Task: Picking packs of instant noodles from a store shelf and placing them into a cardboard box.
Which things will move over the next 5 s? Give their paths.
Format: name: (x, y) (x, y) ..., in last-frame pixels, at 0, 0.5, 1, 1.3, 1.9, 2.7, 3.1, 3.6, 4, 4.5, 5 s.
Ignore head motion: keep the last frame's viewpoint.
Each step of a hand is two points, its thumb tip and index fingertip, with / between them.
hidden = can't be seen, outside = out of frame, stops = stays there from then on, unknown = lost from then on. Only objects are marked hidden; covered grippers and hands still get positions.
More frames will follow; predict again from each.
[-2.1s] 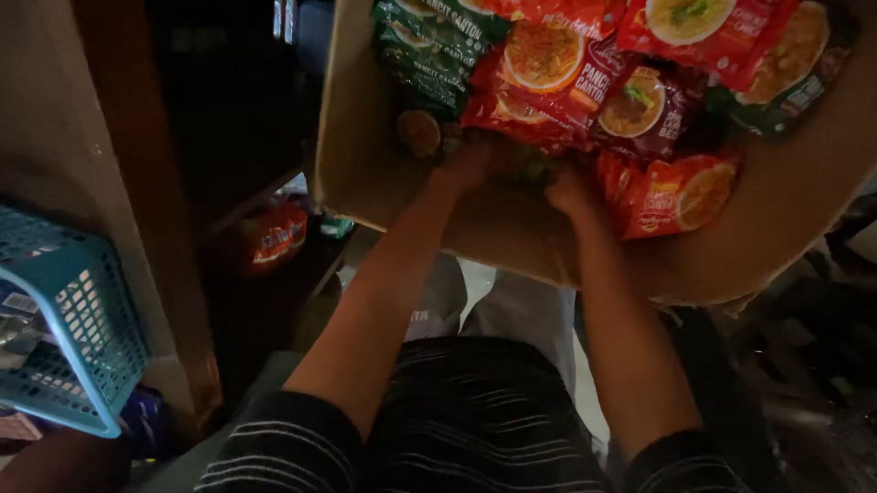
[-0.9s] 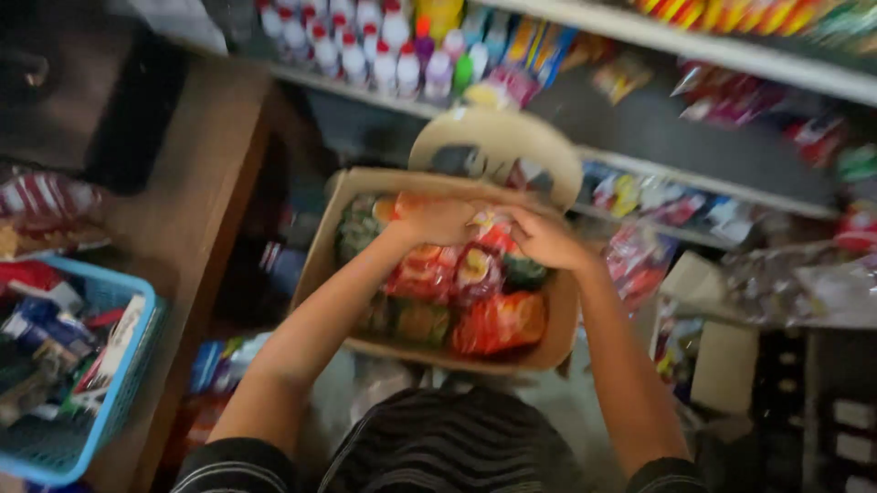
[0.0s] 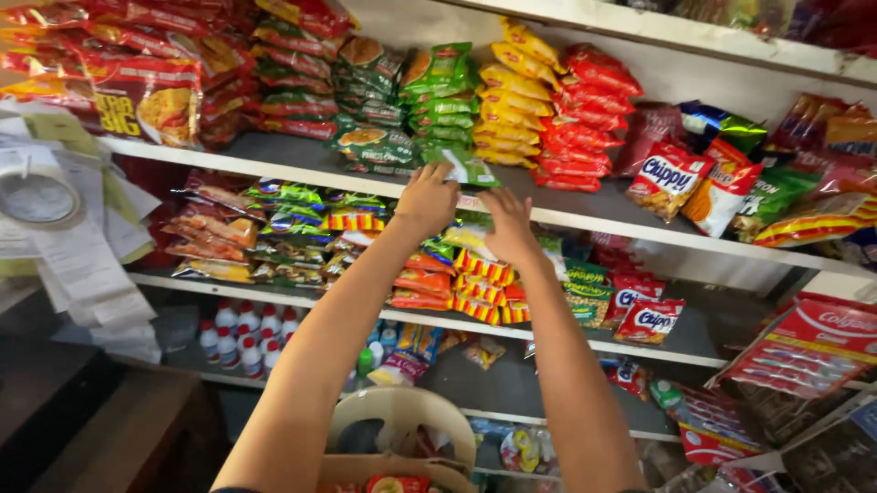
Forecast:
light green noodle pack: (463, 167) (469, 141) (431, 337) (403, 491) outside outside outside stops
dark green noodle pack: (374, 141) (374, 141) (374, 141) (374, 141) (374, 141) (374, 141) (374, 141) (374, 141) (374, 141) (396, 188) (391, 347)
left hand: (455, 196)/(455, 189) (459, 152)/(453, 115) (393, 354)/(374, 361) outside/(369, 486) outside outside outside (412, 281)/(413, 256) (409, 219)/(410, 206) (412, 217)/(418, 198) (403, 374)/(410, 366)
right hand: (490, 230)/(481, 193) (484, 215)/(509, 188) (465, 354)/(463, 331) outside/(432, 484) outside outside outside/(400, 486) (427, 280)/(411, 247) (436, 232)/(434, 199) (454, 222)/(458, 200) (457, 334)/(452, 318)

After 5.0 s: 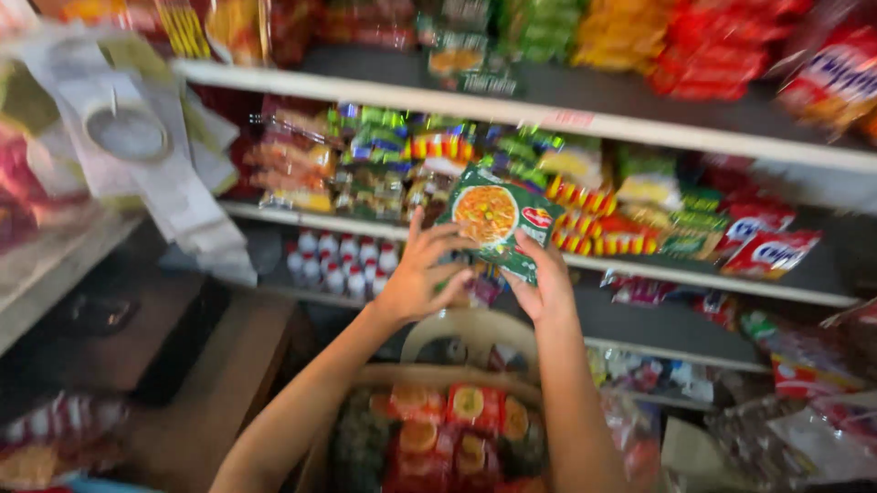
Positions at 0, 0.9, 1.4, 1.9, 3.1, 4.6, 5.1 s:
dark green noodle pack: (503, 222) (418, 427) (410, 400) (394, 406) hidden hidden hidden
dark green noodle pack: (470, 71) (470, 71) (470, 71) (470, 71) (470, 71) (458, 31) (496, 37)
left hand: (466, 274)/(474, 266) (401, 458)/(398, 444) (406, 444)/(408, 436) (416, 437)/(419, 437) (452, 81)/(448, 49) (445, 67)/(445, 68) (456, 81)/(473, 74)
right hand: (522, 235)/(516, 219) (428, 435)/(430, 416) (462, 421)/(460, 408) (437, 440)/(419, 409) (506, 102)/(513, 53) (512, 98)/(515, 85) (559, 120)/(505, 121)

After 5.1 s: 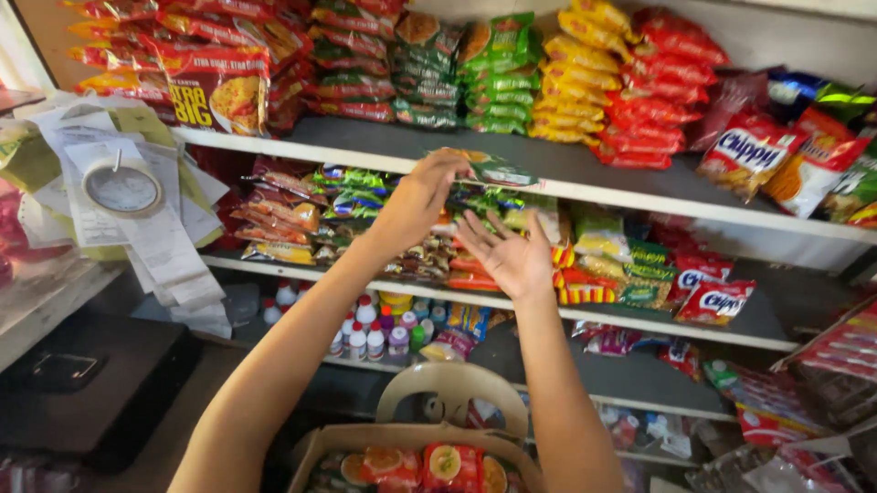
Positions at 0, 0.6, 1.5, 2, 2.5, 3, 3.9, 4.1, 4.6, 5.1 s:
dark green noodle pack: (486, 167) (433, 430) (401, 467) (382, 464) outside stops
dark green noodle pack: (426, 36) (426, 36) (426, 36) (426, 36) (426, 36) (426, 36) (426, 36) (419, 87) (421, 98) (407, 152)
light green noodle pack: (499, 40) (499, 40) (499, 40) (499, 40) (499, 40) (499, 40) (499, 40) (499, 40) (497, 91) (484, 98)
left hand: (449, 179)/(463, 173) (392, 450)/(375, 409) outside/(398, 477) (399, 491)/(406, 468) (401, 399)/(406, 367) (442, 203)/(452, 176) (435, 199)/(427, 160) (433, 199)/(421, 170) (421, 173)/(407, 152) (407, 159)/(389, 126)
right hand: (536, 208)/(490, 208) (455, 437)/(449, 424) outside/(442, 468) outside/(403, 466) (407, 399)/(396, 357) (476, 189)/(469, 174) (450, 152)/(438, 104) (432, 153)/(409, 103) (446, 151)/(430, 102) (449, 138)/(446, 108)

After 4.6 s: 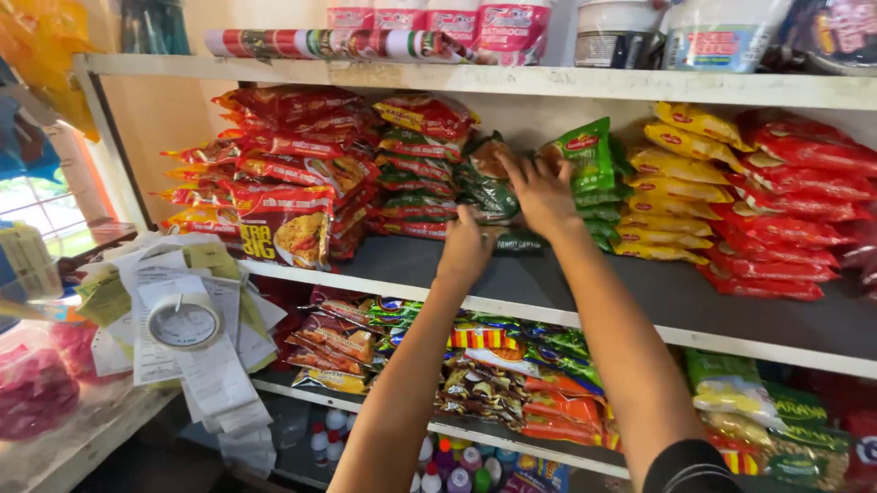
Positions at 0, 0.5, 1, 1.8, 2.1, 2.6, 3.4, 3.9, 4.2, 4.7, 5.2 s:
dark green noodle pack: (493, 163) (478, 220) (487, 237) (484, 226) (481, 313) outside outside outside outside stops
light green noodle pack: hidden (546, 237) (566, 233) stops
light green noodle pack: (580, 153) (564, 162) (537, 166) stops
left hand: (489, 236)/(475, 215) (476, 223)/(458, 190) (474, 213)/(448, 192) (468, 177)/(461, 167) (441, 234)/(442, 228) outside outside outside outside (497, 349)/(501, 308) (483, 256)/(477, 231)
right hand: (517, 213)/(500, 164) (521, 200)/(517, 170) (469, 200)/(474, 174) (533, 217)/(546, 189) (540, 313)/(523, 286) outside outside outside outside (514, 342)/(502, 321) (554, 272)/(555, 254)

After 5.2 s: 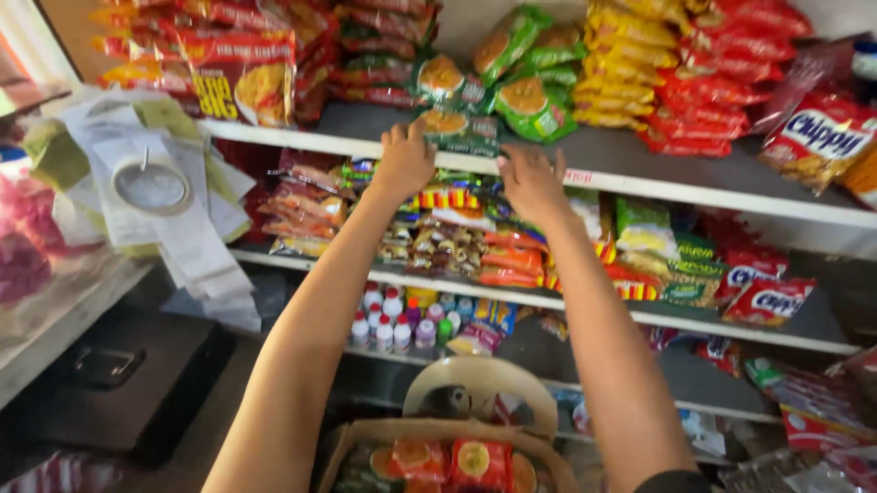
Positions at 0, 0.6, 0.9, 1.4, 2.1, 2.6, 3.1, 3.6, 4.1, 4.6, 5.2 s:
dark green noodle pack: (459, 131) (443, 127) (462, 127) (445, 406) outside (392, 464) (351, 469) stops
light green noodle pack: (533, 107) (533, 107) (533, 107) (533, 107) (533, 107) (533, 107) (533, 107) (533, 107) (533, 107) (505, 180) (526, 185)
left hand: (429, 149)/(422, 119) (427, 99)/(425, 92) (424, 99)/(418, 100) (399, 418)/(403, 407) outside/(398, 490) outside/(403, 476) (402, 445)/(408, 420) (478, 273)/(487, 228) (494, 167)/(482, 132) (483, 183)/(472, 155) (490, 182)/(486, 164)
right hand: (503, 164)/(505, 146) (498, 157)/(510, 137) (543, 170)/(507, 151) (471, 416)/(460, 396) outside/(414, 477) outside/(425, 466) (420, 442)/(414, 421) (498, 278)/(495, 229) (534, 170)/(536, 134) (506, 196)/(522, 149) (525, 179)/(552, 151)

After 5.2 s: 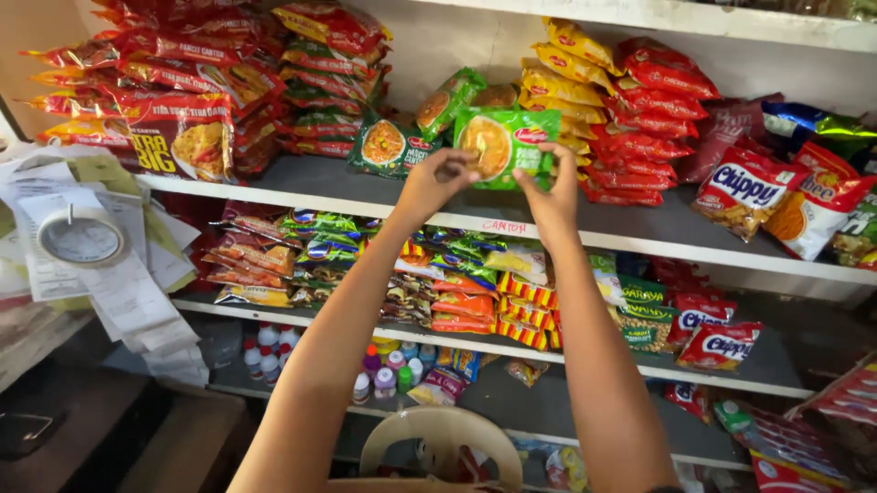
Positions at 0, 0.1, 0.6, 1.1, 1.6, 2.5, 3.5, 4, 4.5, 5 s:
light green noodle pack: (506, 148) (515, 151) (471, 418) outside outside outside hidden hidden hidden hidden
left hand: (476, 183)/(472, 165) (476, 172)/(470, 155) (442, 425)/(436, 386) outside outside outside (434, 263)/(449, 216) (428, 193)/(435, 171) (468, 164)/(480, 116) (483, 159)/(502, 104)
right hand: (510, 178)/(535, 152) (517, 184)/(553, 154) (504, 418)/(494, 403) outside outside outside (459, 259)/(449, 230) (498, 187)/(508, 183) (472, 199)/(495, 182) (470, 198)/(491, 180)

